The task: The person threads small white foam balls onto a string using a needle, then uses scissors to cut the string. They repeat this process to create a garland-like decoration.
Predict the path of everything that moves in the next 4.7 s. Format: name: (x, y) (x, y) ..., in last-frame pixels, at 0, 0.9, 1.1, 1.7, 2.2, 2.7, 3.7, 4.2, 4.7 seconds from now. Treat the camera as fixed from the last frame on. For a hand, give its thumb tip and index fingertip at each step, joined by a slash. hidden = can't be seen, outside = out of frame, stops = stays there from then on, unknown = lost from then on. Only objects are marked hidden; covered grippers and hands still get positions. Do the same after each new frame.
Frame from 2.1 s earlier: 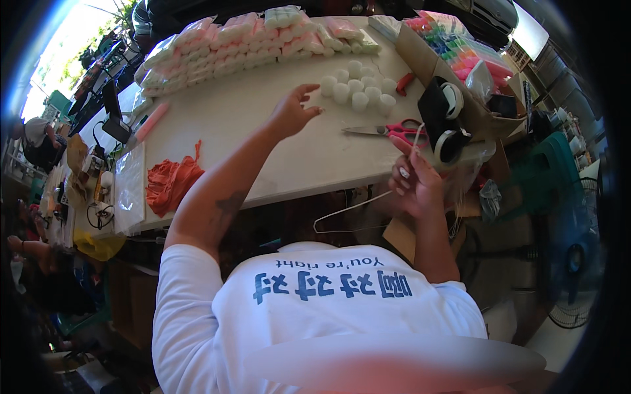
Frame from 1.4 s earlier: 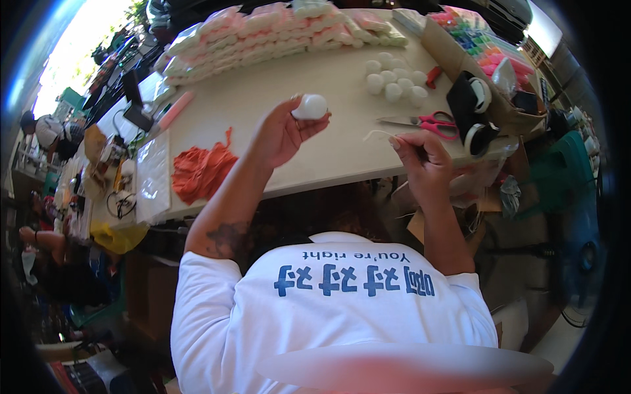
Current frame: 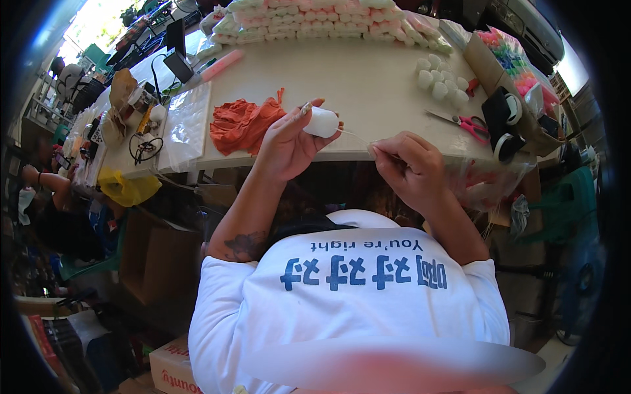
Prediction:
white string: (359, 138) (366, 132) (376, 141) (302, 122) (260, 159) (361, 143) (366, 151) (289, 175) (276, 168)
small white cylinder: (320, 122) (339, 125) (354, 133) (365, 144) (438, 125) (339, 147) (349, 152) (358, 160) (361, 164)
left hand: (299, 109)/(322, 101) (344, 135)/(322, 92) (357, 147)/(342, 103) (230, 107)/(241, 92) (80, 230)/(87, 225) (342, 173)/(327, 113) (349, 168)/(347, 132) (350, 173)/(352, 135) (342, 169)/(357, 135)
right hand: (376, 154)/(380, 151) (375, 149)/(372, 136) (377, 149)/(377, 138) (369, 165)/(374, 133) (440, 139)/(441, 113) (353, 166)/(343, 132) (376, 153)/(370, 148) (383, 162)/(381, 156) (385, 179)/(381, 172)

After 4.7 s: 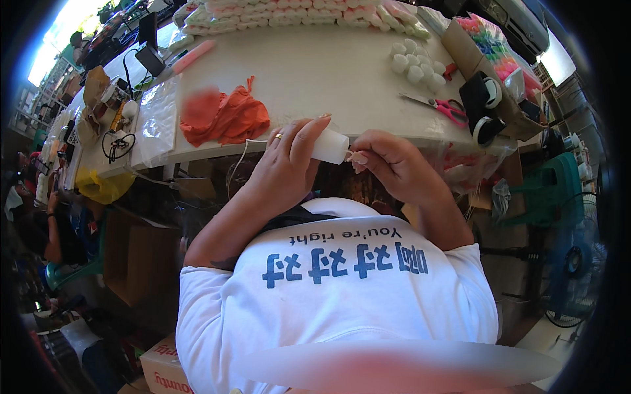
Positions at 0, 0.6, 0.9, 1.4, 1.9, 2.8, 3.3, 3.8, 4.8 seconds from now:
white string: (243, 156) (243, 155) (244, 155) (243, 155) (244, 154) (264, 162) hidden hidden hidden
pink-handled scissors: (439, 104) (439, 104) (439, 104) (439, 104) (439, 104) (439, 104) (439, 104) (425, 109) (416, 156)
small white cylinder: (330, 147) (331, 149) (331, 150) (328, 152) (326, 151) (329, 152) (311, 136) (320, 135) (310, 138)
left hand: (312, 154)/(325, 118) (311, 158)/(328, 124) (313, 158)/(330, 125) (311, 156)/(328, 121) (309, 157)/(324, 121) (326, 166)/(324, 129) (322, 150)/(309, 125) (337, 148)/(323, 127) (328, 146)/(323, 126)
right hand: (356, 162)/(351, 155) (356, 165)/(353, 157) (356, 167)/(354, 161) (354, 163)/(346, 171) (351, 164)/(343, 169) (335, 146)/(332, 136) (420, 89)/(419, 85) (444, 125)/(446, 120) (404, 148)/(432, 94)

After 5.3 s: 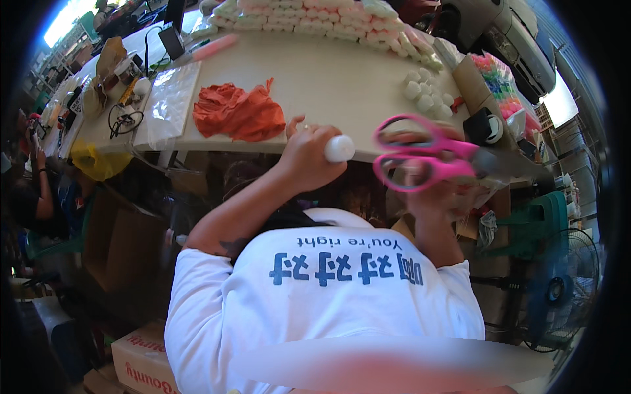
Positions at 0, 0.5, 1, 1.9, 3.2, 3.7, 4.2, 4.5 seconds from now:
white string: hidden hidden hidden (315, 149) (424, 151) (421, 162) (386, 159) (362, 149)
pink-handled scissors: (454, 160) (450, 155) (423, 135) (441, 137) stops
small white cylinder: (339, 149) (333, 144) (330, 142) (355, 136) (360, 45) stops
small white cylinder: (412, 91) (412, 91) (412, 91) (412, 91) (412, 91) (410, 87) (372, 94) (339, 108)
left hand: (336, 156)/(337, 137) (338, 154)/(336, 135) (342, 152)/(334, 133) (287, 177)/(292, 148) (387, 136)/(379, 151) (412, 95)/(407, 77) (356, 77)/(372, 86) (330, 104)/(338, 86)
right hand: (399, 163)/(419, 122) (384, 160)/(405, 123) (378, 147)/(391, 109) (366, 146)/(352, 129) (458, 180)/(455, 169) (468, 173)/(462, 163) (404, 137)/(402, 135) (378, 138)/(383, 134)

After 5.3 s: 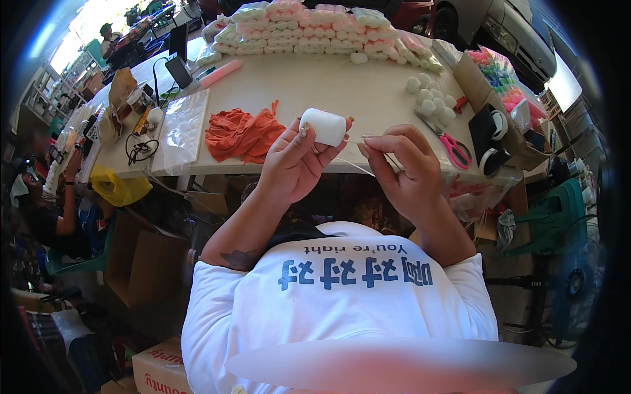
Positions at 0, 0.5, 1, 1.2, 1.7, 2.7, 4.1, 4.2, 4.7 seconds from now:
white string: (355, 166) (355, 167) (356, 175) (358, 179) (359, 175) (359, 181) (318, 155) (263, 178) (148, 183)
small white cylinder: (323, 127) (327, 132) (324, 132) (324, 130) (334, 138) (340, 141) (346, 169) (322, 172) (319, 85)
left hand: (302, 124)/(324, 112) (305, 129)/(331, 117) (309, 136)/(317, 114) (303, 131)/(323, 113) (311, 139)/(330, 118) (330, 148)/(327, 119) (306, 169)/(312, 151) (211, 183)/(214, 163) (75, 247)/(81, 236)
right hand: (366, 150)/(370, 143) (364, 150)/(368, 143) (371, 151)/(362, 137) (376, 149)/(366, 136) (363, 153)/(370, 144) (365, 159)/(369, 152) (340, 181)/(340, 143) (329, 180)/(319, 149) (326, 92)/(318, 80)

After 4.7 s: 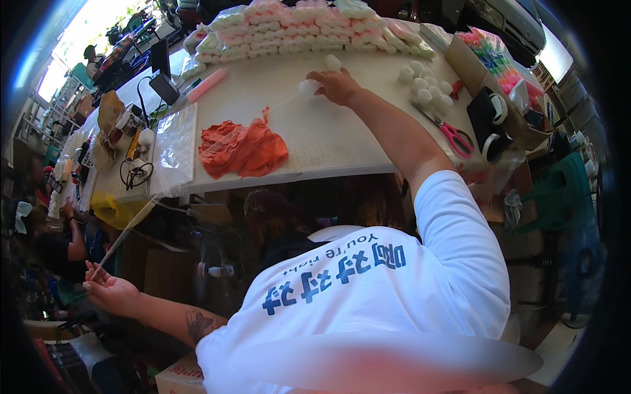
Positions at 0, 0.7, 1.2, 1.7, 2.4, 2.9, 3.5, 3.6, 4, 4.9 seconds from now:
white string: (148, 209) (261, 169) (268, 118) (275, 197) (278, 154) (282, 157) (288, 158) (290, 156) (254, 163) (238, 133)
small white cylinder: (309, 88) (386, 66) stops
small white cylinder: (406, 75) (364, 92) (317, 115) (250, 160) (216, 164) (229, 163) (240, 169) (244, 167) (266, 159) (349, 75)
left hand: (85, 283)/(89, 271) (184, 178)/(186, 173) (287, 168)/(278, 139) (275, 166)/(263, 143) (233, 163)/(242, 139) (240, 165)/(256, 136) (264, 172)/(263, 138) (273, 173)/(264, 138) (294, 167)/(276, 129) (119, 220)/(120, 193)
right hand: (317, 92)/(308, 80) (401, 73)/(400, 62) (327, 130)/(311, 100) (275, 179)/(269, 107) (299, 158)/(298, 152) (306, 160)/(305, 155) (302, 161)/(300, 154) (300, 161)/(296, 153) (311, 153)/(295, 136) (356, 83)/(349, 68)

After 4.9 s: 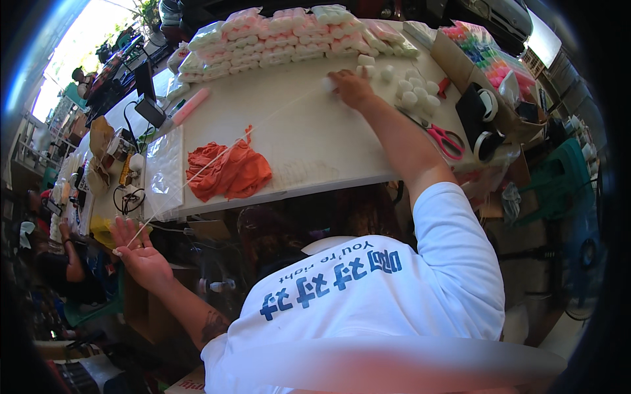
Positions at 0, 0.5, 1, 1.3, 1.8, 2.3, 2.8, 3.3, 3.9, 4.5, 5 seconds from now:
white string: (222, 156) (230, 176) (240, 159) (232, 200) (254, 177) (258, 182) (264, 180) (263, 171) (233, 161) (215, 156) (243, 123)
small white cylinder: (329, 85) (345, 77) (345, 77) (345, 77) (345, 77) (345, 77) (345, 77) (345, 77) (345, 77) (345, 77) hidden
small white cylinder: (387, 74) (381, 77) (230, 206) (218, 239) (211, 211) (215, 205) (226, 197) (236, 194) (233, 193) (286, 101) (328, 73)
left hand: (116, 250)/(114, 223) (162, 213)/(169, 191) (207, 186)/(216, 158) (195, 205)/(215, 175) (211, 197)/(224, 175) (206, 196)/(225, 171) (227, 190)/(224, 162) (220, 187)/(236, 157) (200, 189)/(214, 161) (134, 240)/(150, 249) (134, 219)/(148, 229)
right hand: (339, 91)/(331, 76) (387, 84)/(384, 71) (257, 214)/(236, 176) (250, 219)/(224, 187) (274, 179)/(257, 166) (282, 179)/(273, 177) (281, 178)/(265, 172) (272, 181)/(252, 158) (243, 209)/(228, 173) (291, 111)/(291, 94) (329, 86)/(329, 68)

